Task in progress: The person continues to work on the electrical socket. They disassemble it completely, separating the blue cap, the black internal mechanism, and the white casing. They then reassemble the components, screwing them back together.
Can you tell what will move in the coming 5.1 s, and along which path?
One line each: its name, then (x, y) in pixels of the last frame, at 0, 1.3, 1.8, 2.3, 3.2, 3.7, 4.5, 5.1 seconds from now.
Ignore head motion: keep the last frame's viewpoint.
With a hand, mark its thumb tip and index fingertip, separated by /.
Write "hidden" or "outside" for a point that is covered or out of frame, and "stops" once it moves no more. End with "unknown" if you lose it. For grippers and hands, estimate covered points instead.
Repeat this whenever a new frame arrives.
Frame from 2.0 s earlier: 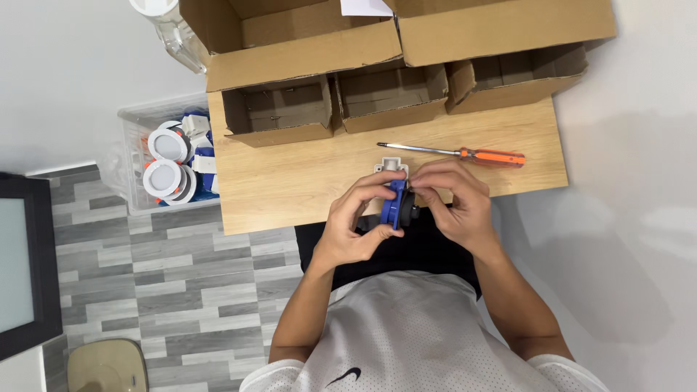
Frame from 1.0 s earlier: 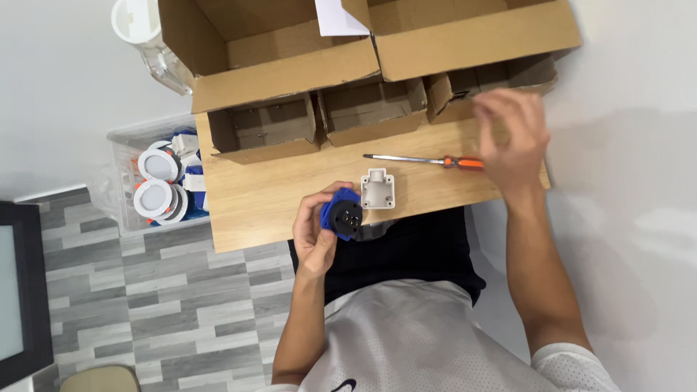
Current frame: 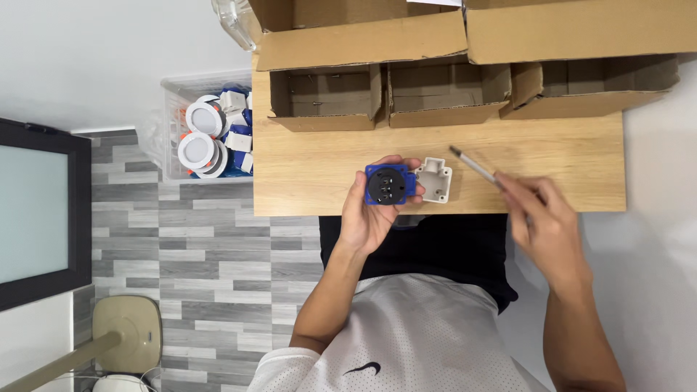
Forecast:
blue socket cap with black core: (389, 184) (388, 187) (386, 185) (390, 185) (390, 183) (393, 184) (375, 178) (390, 177)
orange-handled screwdriver: (507, 189) (441, 214) (426, 228) (428, 230) (432, 223) (427, 240) (423, 229) (429, 220)
left hand: (361, 172)/(401, 161) (369, 163)/(401, 169) (373, 162)/(403, 174) (381, 161)/(409, 174) (375, 156)/(407, 171) (381, 156)/(413, 173) (358, 152)/(392, 165) (372, 151)/(403, 165)
right hand: (510, 194)/(499, 175) (457, 221)/(430, 205) (431, 237)/(417, 213) (431, 238)/(418, 213) (442, 228)/(421, 210) (432, 243)/(414, 219) (424, 236)/(411, 213) (441, 225)/(418, 208)

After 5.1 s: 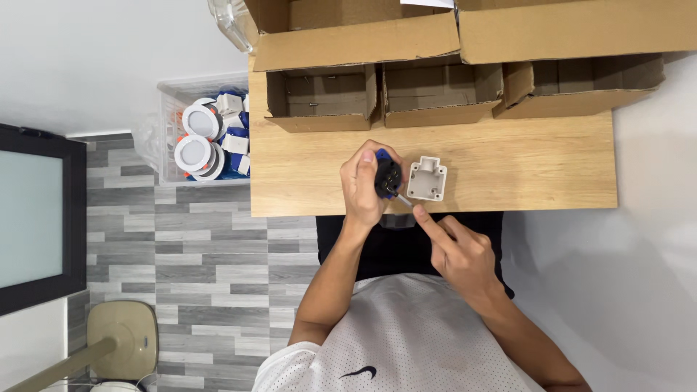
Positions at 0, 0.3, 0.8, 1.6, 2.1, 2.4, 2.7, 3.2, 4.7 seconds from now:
blue socket cap with black core: (388, 176) (385, 178) (327, 174) (386, 188) (403, 190) (417, 193) (420, 197) (427, 204) (422, 216)
orange-handled screwdriver: (427, 219) (424, 226) (516, 192) (503, 163) stops
left hand: (370, 151)/(400, 165) (371, 152)/(400, 168) (296, 157)/(318, 149) (397, 213)/(383, 163) (417, 219)/(399, 153) (400, 207)/(416, 155) (387, 189)/(424, 160) (390, 190)/(427, 178) (396, 202)/(436, 188)
right hand: (438, 224)/(415, 208) (424, 232)/(409, 211) (512, 191)/(505, 175) (496, 161)/(479, 158) (488, 165)/(485, 152) (431, 221)/(448, 180) (417, 214)/(423, 190) (438, 221)/(437, 195) (416, 232)/(426, 221)

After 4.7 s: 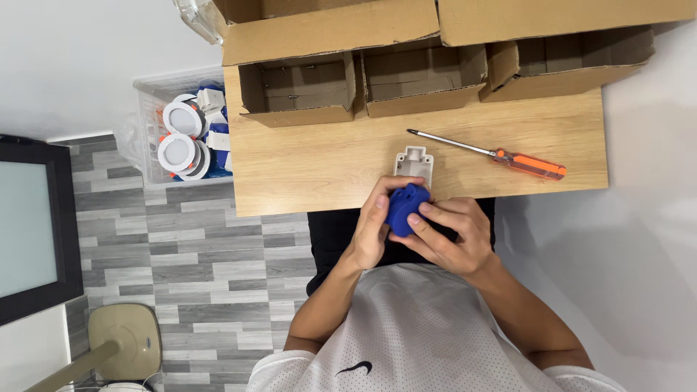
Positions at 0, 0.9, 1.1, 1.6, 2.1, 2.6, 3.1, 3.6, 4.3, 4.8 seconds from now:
blue socket cap with black core: (407, 209) (409, 213) (410, 207) (416, 203) (419, 203) (416, 205) (419, 200) (415, 201) (409, 186) outside
left hand: (379, 197)/(421, 179) (424, 224)/(430, 191) (430, 239)/(420, 175) (420, 222)/(419, 182) (422, 225)/(412, 173) (408, 217)/(406, 180) (417, 223)/(415, 188) (417, 223)/(409, 177) (415, 209)/(413, 189) (281, 0)/outside
right hand: (403, 226)/(411, 214) (428, 212)/(433, 190) (431, 211)/(437, 194) (440, 213)/(438, 179) (440, 210)/(441, 182) (431, 217)/(436, 197) (446, 208)/(439, 176) (434, 205)/(433, 185) (432, 205)/(438, 167) (436, 182)/(441, 164)

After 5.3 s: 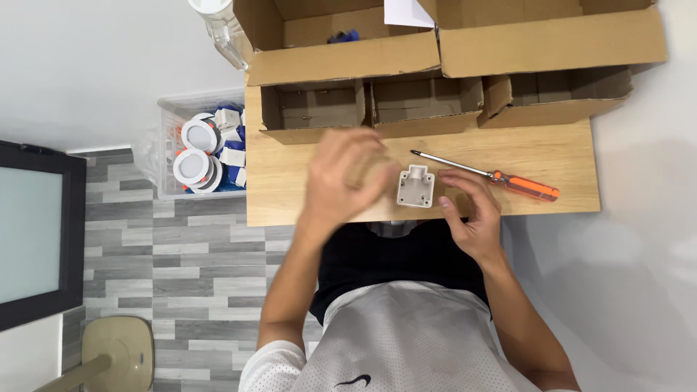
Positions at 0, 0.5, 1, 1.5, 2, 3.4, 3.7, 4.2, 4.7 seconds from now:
white socket casing: (416, 187) (415, 187) (422, 201) (430, 198) (429, 199) (428, 206) (427, 205) (417, 214) (419, 207)
left hand: (395, 167)/(387, 153) (431, 212)/(418, 162) (424, 229)/(408, 177) (417, 221)/(414, 176) (414, 213)/(415, 169) (428, 239)/(407, 174) (416, 227)/(406, 178) (408, 220)/(414, 183) (423, 236)/(402, 180)
right hand: (441, 194)/(443, 178) (446, 192)/(447, 175) (439, 206)/(439, 177) (428, 218)/(459, 176) (418, 217)/(451, 188) (428, 233)/(456, 181) (423, 233)/(453, 186) (416, 239)/(442, 201) (433, 231)/(441, 187)

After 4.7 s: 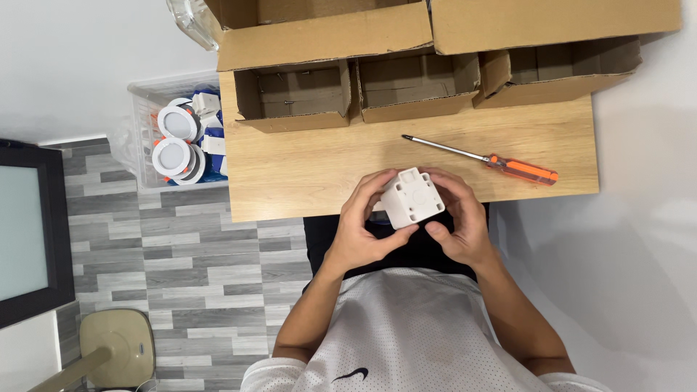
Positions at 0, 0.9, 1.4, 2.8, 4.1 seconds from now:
white socket casing: (412, 198) (415, 202) (406, 197) (411, 197) outside
left hand: (416, 229)/(392, 170) (398, 215)/(395, 164) (410, 228)/(381, 164) (414, 225)/(402, 175) (406, 202)/(400, 171)
right hand: (427, 224)/(434, 175) (409, 225)/(436, 184) (426, 224)/(437, 177) (427, 219)/(431, 168) outside

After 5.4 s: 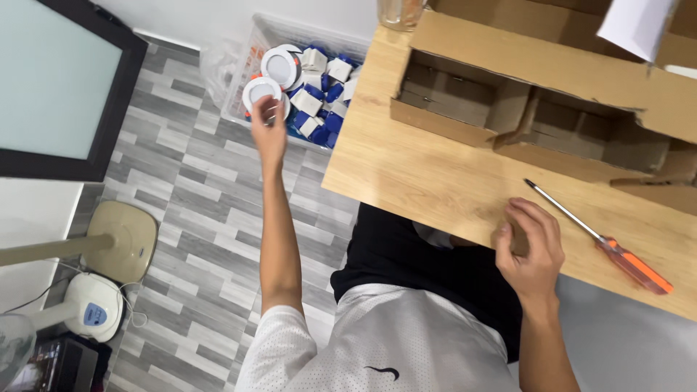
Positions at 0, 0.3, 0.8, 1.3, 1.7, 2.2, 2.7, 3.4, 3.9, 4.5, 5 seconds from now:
assembled white and blue socket: (308, 101) (303, 106) (272, 121) (269, 122) (350, 197) (427, 229) stops
left hand: (280, 102)/(270, 97) (311, 110)/(289, 96) (286, 121)/(262, 115) (274, 124)/(249, 119) (361, 213)/(334, 188) (434, 244)/(426, 217) (423, 232)/(431, 219) (434, 239)/(429, 210) (426, 235)/(423, 207) (424, 235)/(418, 219) (425, 236)/(415, 226)
right hand: (506, 220)/(508, 209) (493, 227)/(493, 219) (467, 223)/(462, 219) (459, 221)/(453, 216) (451, 229)/(448, 221) (421, 247)/(429, 207) (421, 242)/(430, 210) stops

